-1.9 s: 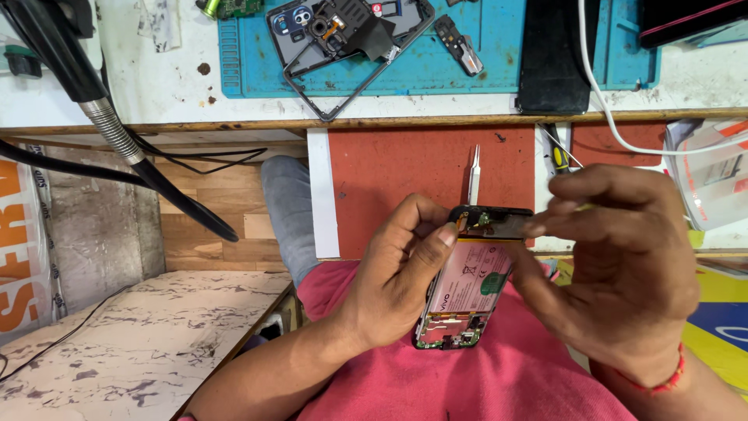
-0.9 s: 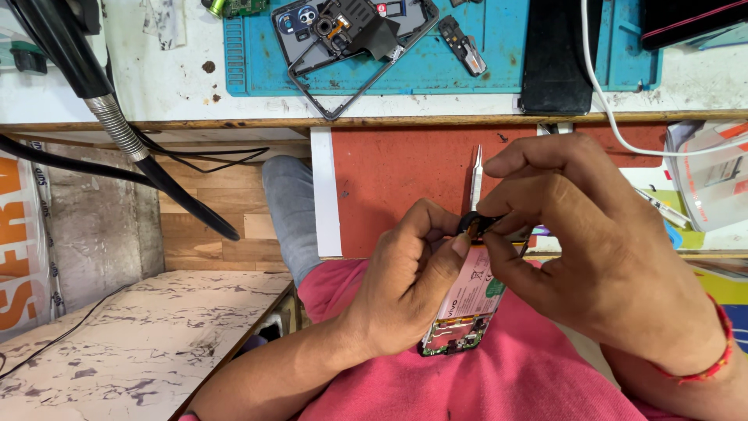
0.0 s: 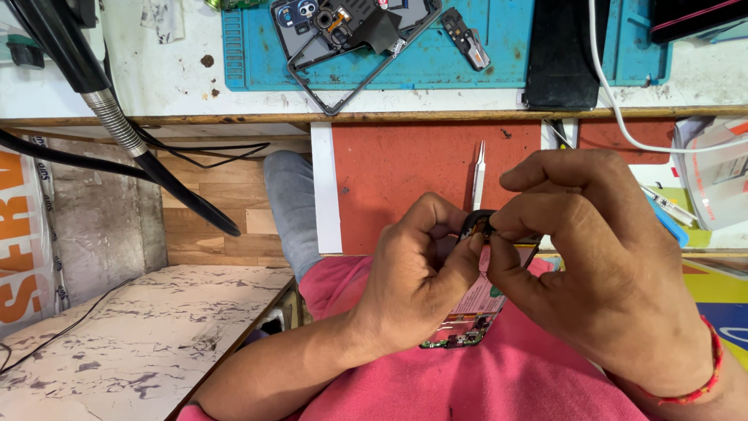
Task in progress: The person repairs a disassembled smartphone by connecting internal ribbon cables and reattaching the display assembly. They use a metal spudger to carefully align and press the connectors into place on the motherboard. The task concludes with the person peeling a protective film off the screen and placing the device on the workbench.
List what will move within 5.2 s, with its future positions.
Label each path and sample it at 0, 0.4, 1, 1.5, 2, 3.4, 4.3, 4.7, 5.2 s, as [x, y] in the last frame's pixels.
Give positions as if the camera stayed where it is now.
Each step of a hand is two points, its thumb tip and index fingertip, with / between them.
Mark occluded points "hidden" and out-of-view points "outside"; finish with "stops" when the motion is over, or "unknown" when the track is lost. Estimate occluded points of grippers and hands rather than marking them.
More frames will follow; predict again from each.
disassembled Vivo smartphone: [479, 287] [484, 280] [486, 277] [486, 281] [487, 282] [487, 282] [495, 284] [493, 286] [485, 280]
left hand: [475, 240]/[466, 240] [472, 242]/[460, 243] [473, 238]/[461, 239] [472, 242]/[458, 242] [474, 253]/[457, 247] [477, 247]/[458, 247] [491, 259]/[466, 252] [481, 255]/[464, 253] [471, 246]/[456, 248]
right hand: [498, 241]/[513, 212] [528, 241]/[567, 186] [495, 236]/[540, 201] [512, 236]/[517, 195] [500, 249]/[520, 204] [501, 237]/[527, 196] [503, 251]/[548, 206] [525, 252]/[544, 197] [507, 243]/[521, 198]

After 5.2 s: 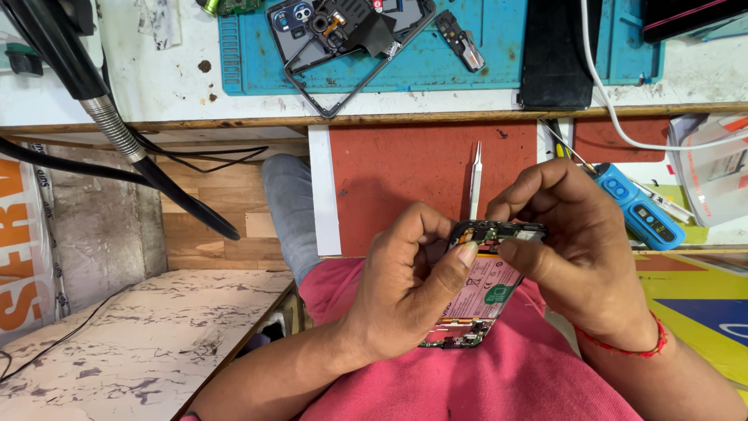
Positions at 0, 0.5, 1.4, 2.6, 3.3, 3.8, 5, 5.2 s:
left hand: [468, 251]/[454, 252] [470, 254]/[455, 255] [484, 261]/[461, 257] [476, 252]/[456, 253] [476, 250]/[456, 252] [479, 255]/[461, 251] [467, 262]/[463, 244] [467, 262]/[463, 246]
right hand: [504, 246]/[517, 201] [494, 253]/[511, 205] [501, 250]/[526, 201] [498, 250]/[522, 196] [496, 250]/[523, 199] [507, 250]/[529, 203] [497, 257]/[594, 226] [496, 257]/[589, 212]

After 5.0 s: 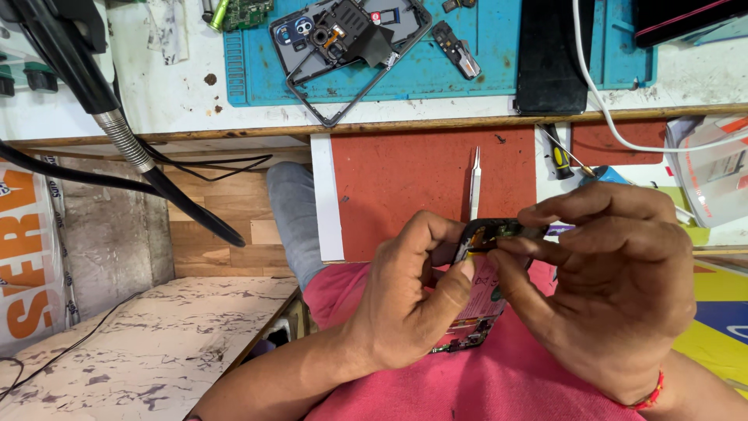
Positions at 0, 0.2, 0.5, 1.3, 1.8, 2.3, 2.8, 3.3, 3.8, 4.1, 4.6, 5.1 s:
disassembled Vivo smartphone: [483, 288] [483, 289] [480, 290] [478, 290] [484, 289] [493, 286] [498, 289] [500, 284] [492, 287] [492, 287] [495, 288] [502, 289]
left hand: [465, 265]/[462, 247] [466, 265]/[462, 249] [467, 263]/[461, 249] [465, 259]/[461, 253] [474, 256]/[458, 256] [478, 253]/[457, 255] [484, 263]/[464, 260] [488, 265]/[465, 262] [479, 258]/[459, 256] [479, 259]/[463, 253] [485, 258]/[464, 257] [491, 263]/[476, 255]
right hand: [495, 260]/[588, 227] [494, 260]/[583, 214] [494, 258]/[576, 214] [491, 253]/[577, 223] [494, 260]/[564, 241] [521, 257]/[535, 203] [511, 256]/[540, 206] [511, 254]/[557, 210] [507, 249]/[527, 207] [503, 251]/[531, 206] [506, 254]/[553, 219] [518, 256]/[561, 216]

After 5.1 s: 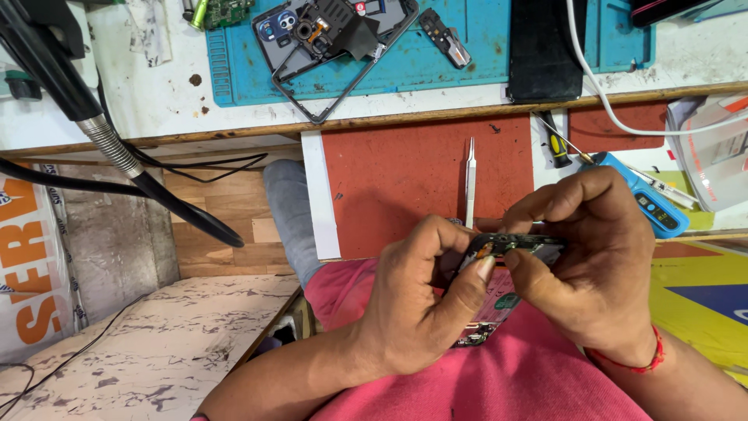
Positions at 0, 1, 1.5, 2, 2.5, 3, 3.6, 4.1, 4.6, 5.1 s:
left hand: [486, 263]/[472, 255] [491, 271]/[472, 262] [502, 282]/[476, 263] [476, 259]/[463, 255] [477, 257]/[466, 256] [479, 255]/[462, 253] [492, 274]/[480, 259] [499, 273]/[480, 258] [484, 263]/[460, 258] [495, 269]/[469, 262]
right hand: [516, 254]/[559, 211] [514, 257]/[562, 222] [515, 263]/[559, 219] [516, 250]/[538, 205] [505, 254]/[541, 208] [499, 270]/[598, 252] [512, 272]/[573, 261] [505, 283]/[583, 283] [544, 275]/[633, 253] [507, 277]/[514, 237]

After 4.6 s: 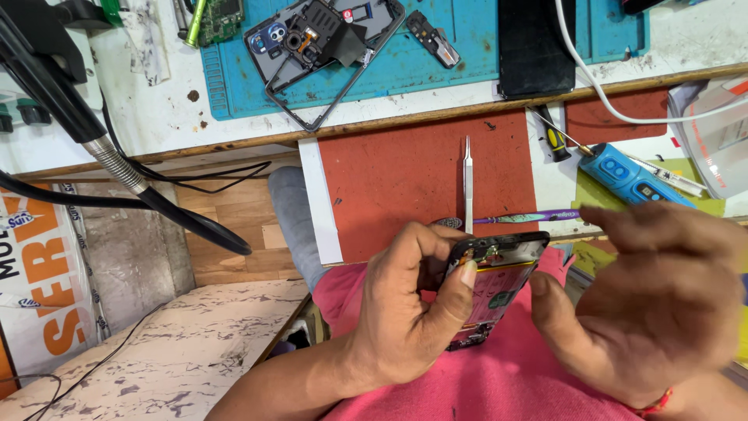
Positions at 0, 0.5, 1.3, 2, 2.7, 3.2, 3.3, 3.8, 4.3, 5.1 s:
left hand: [470, 266]/[447, 262] [480, 272]/[455, 266] [480, 277]/[456, 267] [483, 279]/[457, 272] [493, 281]/[465, 275] [475, 274]/[457, 267] [475, 273]/[457, 264] stops
right hand: [531, 276]/[617, 252] [498, 279]/[502, 238] [501, 279]/[504, 243] [502, 277]/[502, 256] [513, 274]/[507, 262] [500, 280]/[496, 250] [497, 274]/[494, 248] [497, 275]/[498, 251] stops

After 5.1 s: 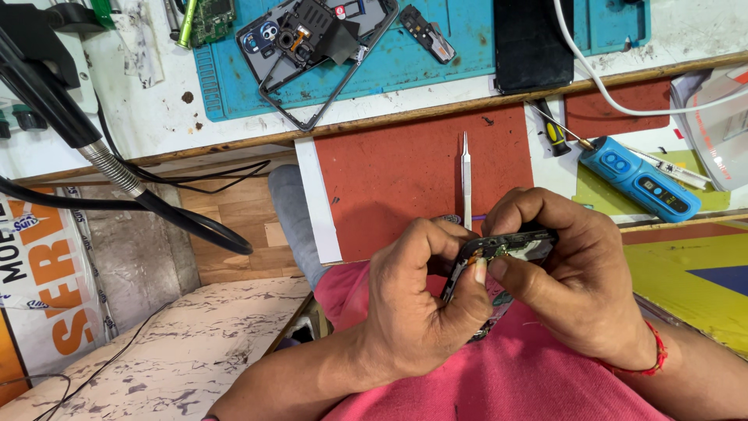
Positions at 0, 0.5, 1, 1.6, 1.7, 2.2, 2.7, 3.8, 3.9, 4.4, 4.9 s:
disassembled Vivo smartphone: [494, 285] [492, 288] [480, 265] [347, 187] [352, 184] [382, 217] [403, 232] [413, 201] [417, 201] [419, 206] [389, 250]
left hand: [478, 268]/[454, 258] [476, 272]/[451, 263] [460, 259]/[457, 239] [267, 196]/[320, 88] [304, 185]/[338, 99] [318, 206]/[351, 118] [355, 210]/[372, 140] [392, 185]/[394, 152] [402, 189]/[410, 162] [408, 202]/[419, 175] [373, 263]/[366, 181]
right hand: [500, 267]/[500, 248] [497, 263]/[495, 249] [486, 210]/[472, 194] [437, 226]/[432, 186] [419, 240]/[428, 189] [446, 271]/[429, 225] [441, 282]/[432, 241] [473, 221]/[456, 187] [465, 213]/[460, 182] [463, 219]/[460, 191] [442, 268]/[443, 254]

